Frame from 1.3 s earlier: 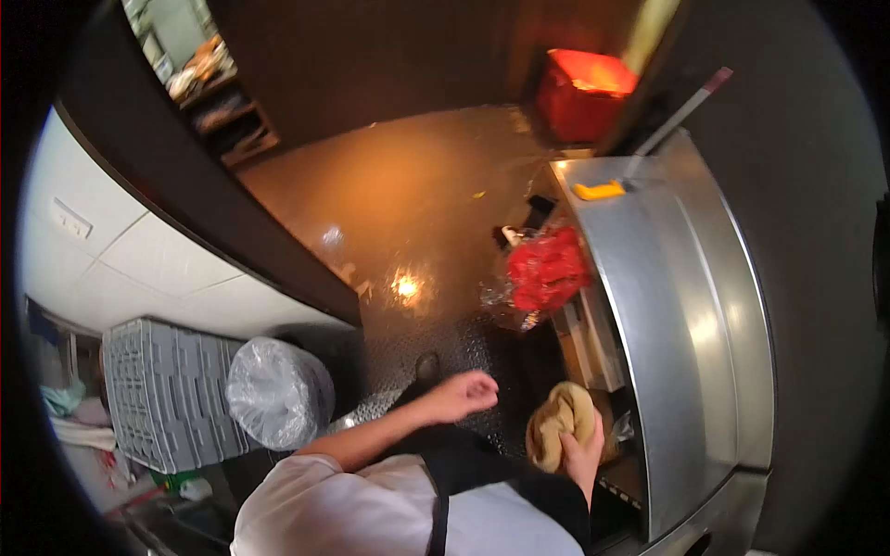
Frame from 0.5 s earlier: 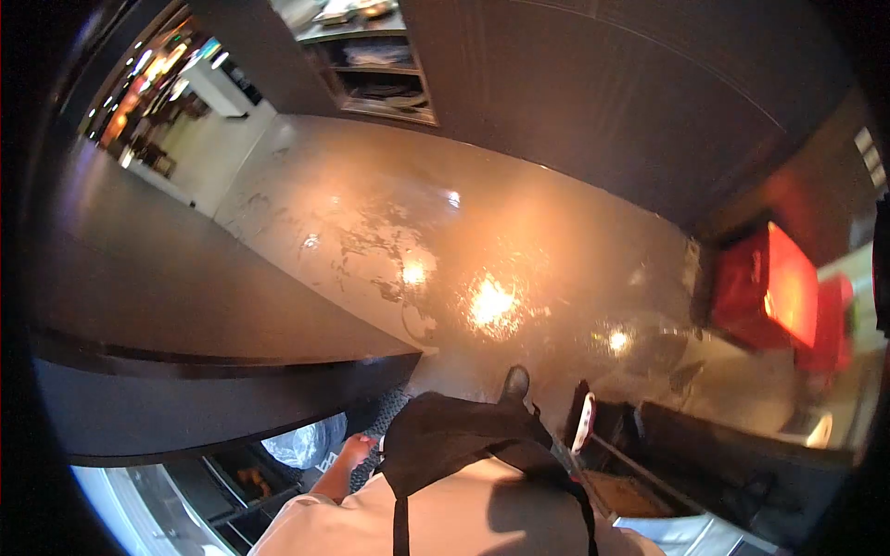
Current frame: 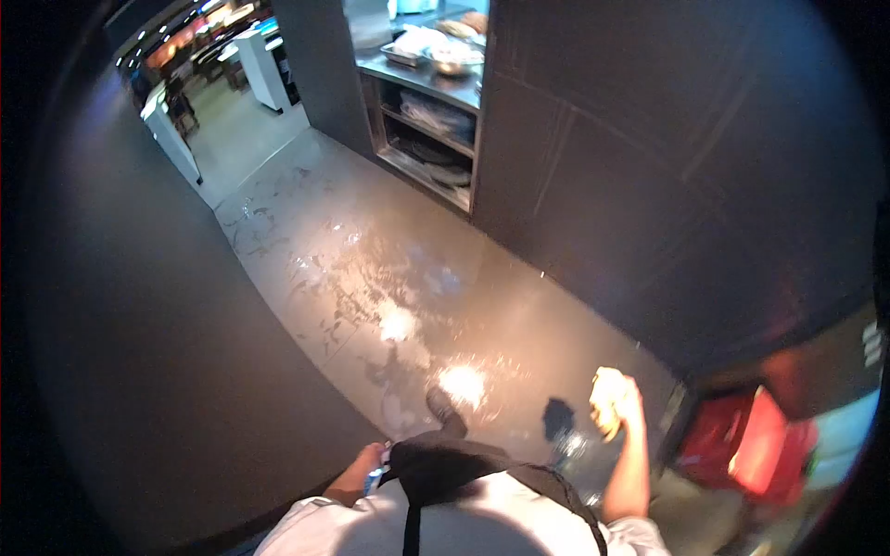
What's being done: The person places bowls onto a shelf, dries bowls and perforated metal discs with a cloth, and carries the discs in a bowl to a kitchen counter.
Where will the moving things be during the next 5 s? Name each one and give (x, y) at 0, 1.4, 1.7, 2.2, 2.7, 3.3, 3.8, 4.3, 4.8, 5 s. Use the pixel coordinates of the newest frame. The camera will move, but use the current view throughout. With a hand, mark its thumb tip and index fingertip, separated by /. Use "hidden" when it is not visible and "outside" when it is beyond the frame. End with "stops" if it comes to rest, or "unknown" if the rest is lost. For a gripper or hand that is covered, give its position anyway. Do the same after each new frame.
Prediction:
tan cloth: (606, 403) (470, 198) (432, 151) (424, 125) (426, 135) (409, 290) (423, 427) outside hidden hidden
left hand: (387, 452)/(388, 449) (362, 171)/(363, 174) (360, 152)/(360, 153) (365, 154)/(365, 155) (367, 156)/(366, 158) (417, 185)/(418, 185) (536, 309)/(535, 305) outside unknown
right hand: (609, 391)/(614, 384) (473, 213)/(485, 227) (437, 172)/(446, 187) (428, 144)/(439, 162) (425, 154)/(440, 170) (405, 294)/(418, 316) (426, 421)/(415, 448) outside outside (341, 546)/(337, 536)

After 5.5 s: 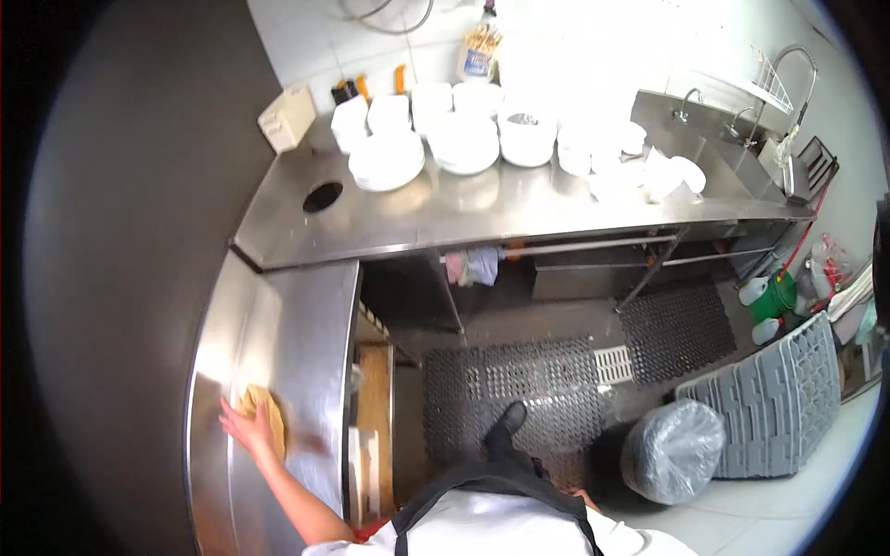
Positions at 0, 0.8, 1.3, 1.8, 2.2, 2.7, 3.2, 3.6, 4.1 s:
tan cloth: (264, 418) (246, 303) hidden hidden hidden hidden hidden hidden hidden
stack of large white bowls: (387, 161) (387, 161) (387, 164) (385, 173) (461, 137) (696, 200) (777, 222) (820, 223) (852, 239)
left hand: (257, 406)/(222, 399) (338, 160)/(333, 176) (358, 164)/(367, 168) (344, 186)/(354, 187) (404, 146)/(420, 145) (645, 172)/(654, 180) (751, 197)/(753, 202) (804, 200)/(805, 205) (845, 218)/(845, 224)
right hand: (560, 494)/(558, 493) (432, 168)/(438, 182) (407, 165)/(417, 168) (411, 173)/(424, 166) (492, 147)/(511, 137) (723, 229)/(733, 227) (792, 250)/(793, 252) (829, 245)/(831, 250) (856, 257)/(856, 265)

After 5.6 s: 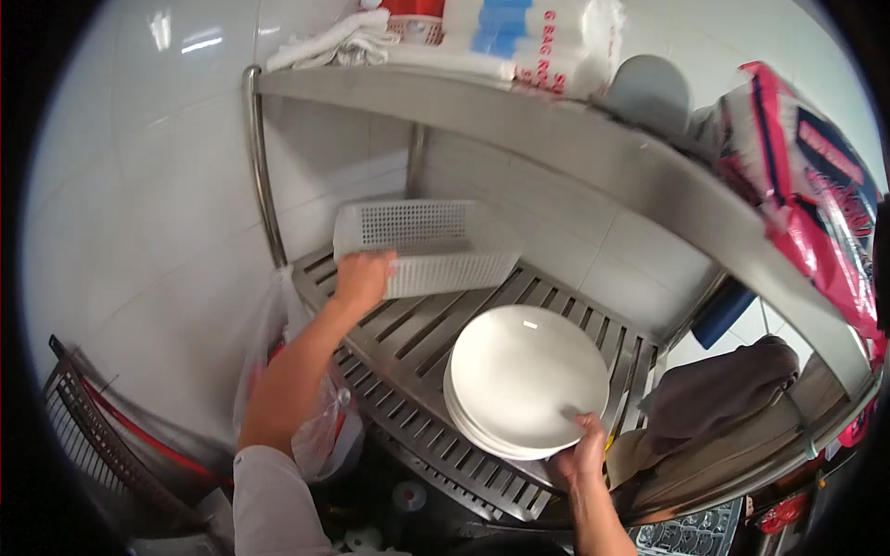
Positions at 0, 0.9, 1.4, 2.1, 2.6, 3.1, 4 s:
stack of large white bowls: (526, 381) (383, 292) (368, 272) (347, 247) stops
white perforated plastic basket: (424, 247) (361, 205) (297, 236) (520, 20) outside (808, 72) (853, 223)
left hand: (392, 273)/(389, 265) (308, 237)/(298, 232) (178, 295)/(171, 266) unknown
right hand: (577, 416)/(564, 402) (414, 292)/(435, 299) (373, 257)/(385, 272) (453, 365)/(449, 345) (504, 469)/(499, 422) (557, 518)/(548, 485) outside

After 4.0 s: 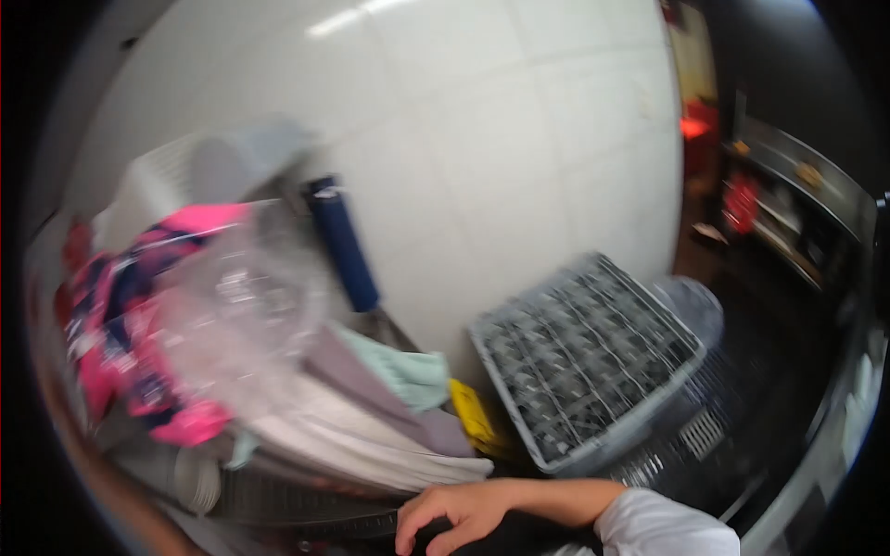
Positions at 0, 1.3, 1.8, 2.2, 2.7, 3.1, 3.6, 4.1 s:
tan cloth: (808, 174) (808, 174) (808, 174) (808, 174) (808, 174) (828, 204) (874, 246) hidden
left hand: (70, 203)/(78, 198) (786, 365)/(784, 358) (810, 278)/(810, 275) (822, 213)/(822, 211) (822, 189)/(825, 181) (833, 198)/(836, 197) unknown

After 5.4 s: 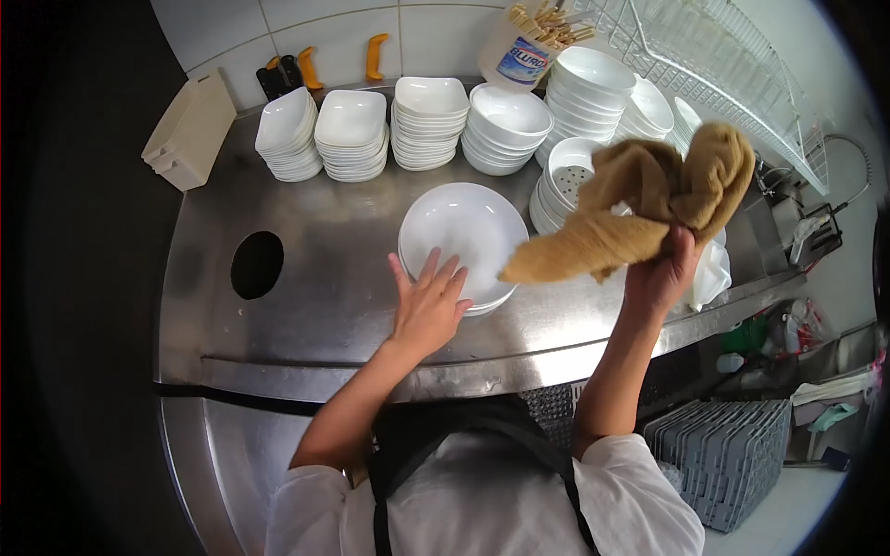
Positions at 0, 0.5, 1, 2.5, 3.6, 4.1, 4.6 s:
tan cloth: (654, 197) (689, 265) (675, 245) (281, 316) (367, 335) (315, 304) (315, 358)
wide shallow white bowl: (463, 242) (470, 251) (477, 255) (303, 337) (297, 330) (296, 345) (294, 342)
left hand: (464, 304)/(460, 277) (468, 311)/(458, 307) (472, 311)/(458, 295) (346, 367)/(339, 362) (348, 372)/(336, 370) (347, 375)/(319, 364) (339, 368)/(269, 353)
right hand: (680, 226)/(696, 197) (701, 291)/(717, 268) (693, 270)/(702, 244) (315, 330)/(314, 262) (341, 327)/(345, 305) (322, 341)/(302, 300) (300, 369)/(293, 341)

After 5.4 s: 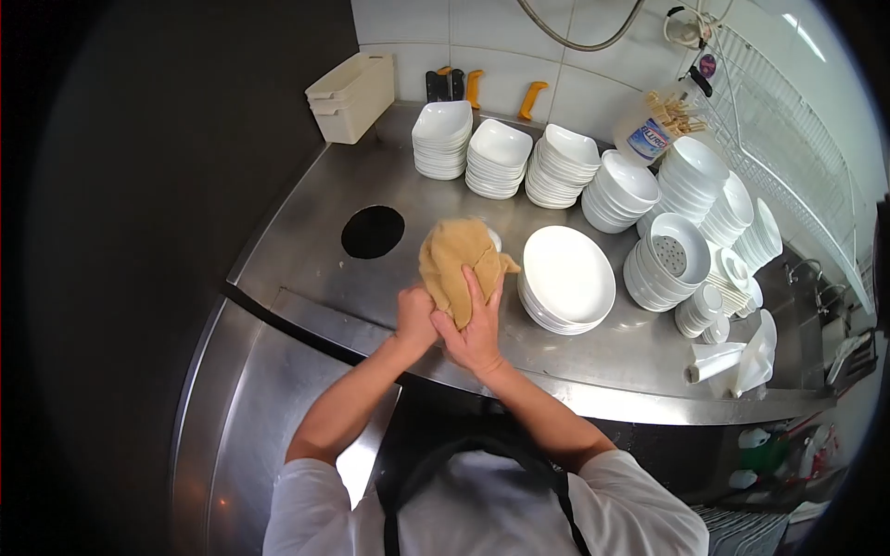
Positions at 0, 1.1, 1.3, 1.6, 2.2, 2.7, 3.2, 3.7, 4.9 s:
tan cloth: (459, 264) (433, 267) (504, 216) (693, 245) (732, 367) (723, 342) (509, 231) (451, 349) (430, 258)
wide shallow white bowl: (466, 264) (254, 400) (255, 410) stops
wide shallow white bowl: (569, 275) (569, 275) (569, 275) (569, 275) (574, 274) (577, 267) (506, 215) (449, 247) (441, 294)
left hand: (453, 287)/(443, 289) (289, 418)/(280, 436) (295, 432)/(288, 444) (363, 397)/(338, 381) (552, 311)/(551, 300) (570, 295)/(566, 277) (491, 264)/(483, 242) (473, 305)/(462, 285) (435, 340)/(423, 334)
right hand: (438, 309)/(464, 265) (472, 215)/(432, 207) (561, 184)/(523, 160) (742, 249)/(727, 211) (766, 379)/(762, 350) (760, 354)/(752, 323) (522, 285)/(540, 240) (466, 263)/(444, 262) (443, 277)/(437, 269)

